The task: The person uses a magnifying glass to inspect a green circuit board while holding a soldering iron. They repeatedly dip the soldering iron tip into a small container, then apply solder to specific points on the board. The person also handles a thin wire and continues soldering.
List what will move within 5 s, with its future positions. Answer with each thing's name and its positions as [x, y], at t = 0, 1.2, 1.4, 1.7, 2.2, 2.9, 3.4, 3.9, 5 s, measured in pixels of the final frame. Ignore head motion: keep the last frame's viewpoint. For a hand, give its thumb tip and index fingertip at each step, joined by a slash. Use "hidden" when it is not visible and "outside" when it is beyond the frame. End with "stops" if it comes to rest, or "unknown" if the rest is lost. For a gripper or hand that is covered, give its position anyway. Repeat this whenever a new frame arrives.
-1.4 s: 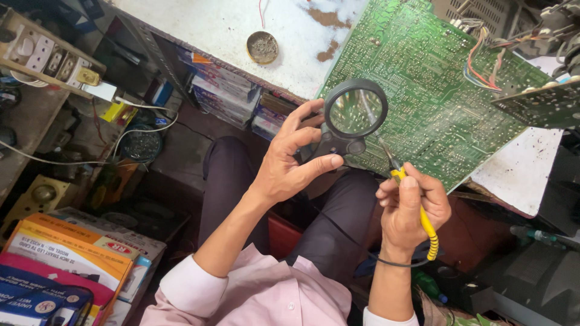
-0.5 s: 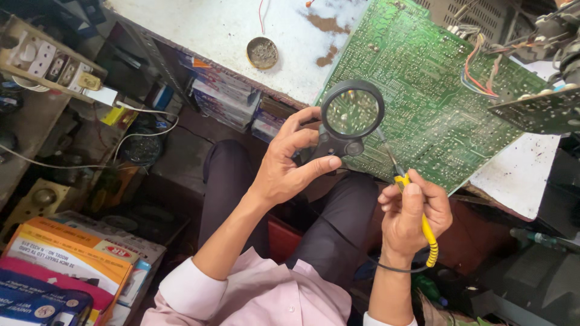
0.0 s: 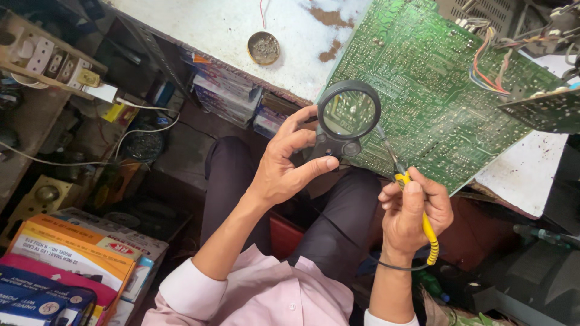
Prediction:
yellow-handled soldering iron: [403, 179] [385, 157] [386, 156] [386, 156] [386, 157] [380, 158] [377, 158] stops
right hand: [416, 184]/[414, 173] [401, 157]/[392, 149] [402, 155]/[392, 146] [400, 156]/[392, 147] [400, 158]/[394, 149] [393, 161]/[389, 151] [385, 164]/[386, 152] stops

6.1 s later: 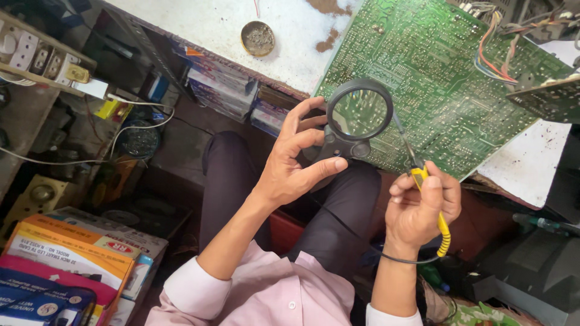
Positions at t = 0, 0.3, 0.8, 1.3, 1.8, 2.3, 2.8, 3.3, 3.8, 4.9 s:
black magnifying glass: [351, 136] [351, 138] [341, 143] stops
yellow-handled soldering iron: [420, 175] [417, 179] [411, 181] [401, 181] [388, 175] [385, 172] [382, 167] stops
right hand: [435, 181]/[431, 169] [433, 185]/[428, 173] [427, 188]/[422, 175] [414, 186]/[410, 173] [399, 182]/[397, 170] [397, 177]/[394, 165] [396, 172]/[391, 161] stops

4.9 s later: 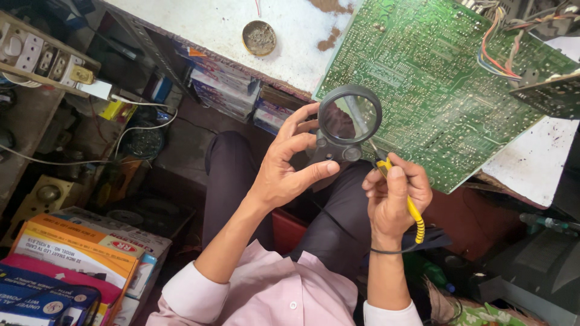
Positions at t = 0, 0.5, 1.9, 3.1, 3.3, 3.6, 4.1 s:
black magnifying glass: [343, 140] [341, 141] [339, 144] [292, 146] [254, 150] [234, 160] [228, 163]
yellow-handled soldering iron: [384, 165] [384, 165] [389, 174] [480, 230] [490, 234] [481, 229] [363, 181]
left hand: [335, 171]/[328, 152] [334, 171]/[325, 153] [331, 174]/[326, 152] [286, 172]/[282, 158] [257, 172]/[257, 158] [239, 177]/[239, 168] [231, 179]/[229, 180]
right hand: [399, 170]/[394, 159] [397, 170]/[392, 159] [404, 178]/[399, 167] [502, 238]/[491, 224] [510, 242]/[505, 226] [504, 238]/[501, 225] [372, 195]/[370, 178]

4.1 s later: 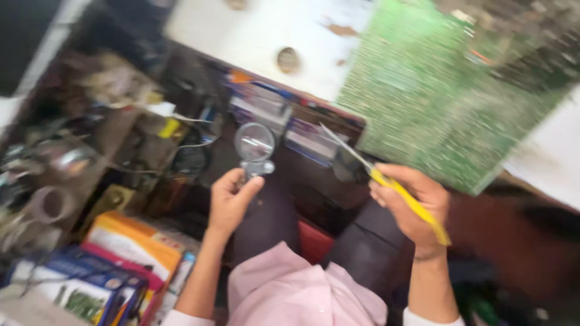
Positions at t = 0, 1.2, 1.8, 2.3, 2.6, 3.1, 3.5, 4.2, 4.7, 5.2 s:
black magnifying glass: [255, 162] [229, 107] [260, 14] [264, 26] stops
yellow-handled soldering iron: [381, 177] [193, 29] stops
thin black wire: hidden hidden hidden hidden hidden [249, 182] [278, 193] [288, 126] [309, 96] [314, 84]
left hand: [258, 180]/[256, 182] [240, 130]/[237, 128] [274, 19]/[258, 24] [176, 47]/[161, 44] [230, 123]/[230, 126] [220, 145]/[229, 147] [199, 144]/[195, 136] [295, 136]/[304, 141] [327, 91]/[335, 83] [340, 78]/[348, 71]
right hand: [389, 189]/[387, 172] [258, 99]/[250, 85] [311, 189]/[303, 185] [301, 201]/[293, 197] [280, 195]/[275, 181] [277, 187]/[275, 183] [288, 198]/[291, 192] [276, 215]/[272, 204] [370, 157]/[374, 150] [371, 157]/[380, 147]

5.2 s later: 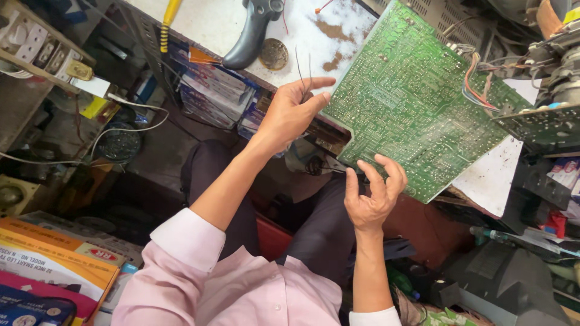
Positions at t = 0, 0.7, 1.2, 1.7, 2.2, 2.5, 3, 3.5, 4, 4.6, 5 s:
yellow-handled soldering iron: [173, 7] [173, 7] [173, 7] outside [295, 115] [447, 298] [466, 302] [456, 280] [411, 192] [367, 168] [366, 165]
thin black wire: [304, 92] [303, 92] [258, 105] [234, 120] [206, 138] [279, 117] [287, 103] stops
left hand: [334, 92]/[340, 84] [335, 91]/[338, 87] [261, 116]/[269, 106] [153, 162]/[156, 149] [199, 146]/[197, 135] [296, 119]/[293, 115] [320, 101]/[316, 100] [324, 100]/[321, 98] stops
right hand: [349, 170]/[360, 163] [357, 170]/[362, 165] [326, 145]/[328, 139] [171, 13]/outside [301, 135]/[309, 126] [488, 304]/[451, 286] [486, 309]/[478, 302] [480, 296]/[465, 272] [426, 206]/[418, 185] [366, 177]/[372, 164] [369, 173]/[371, 161]

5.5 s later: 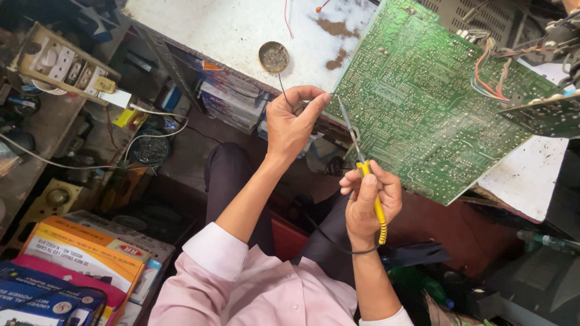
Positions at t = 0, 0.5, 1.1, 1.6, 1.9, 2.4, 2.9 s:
yellow-handled soldering iron: [364, 168] [361, 169] [352, 168] [350, 169] [349, 169] [359, 169] [428, 263]
right hand: [371, 178]/[373, 165] [367, 178]/[370, 166] [358, 176]/[357, 167] [355, 177]/[355, 169] [353, 176]/[355, 167] [369, 177]/[367, 166] [456, 272]/[445, 263]

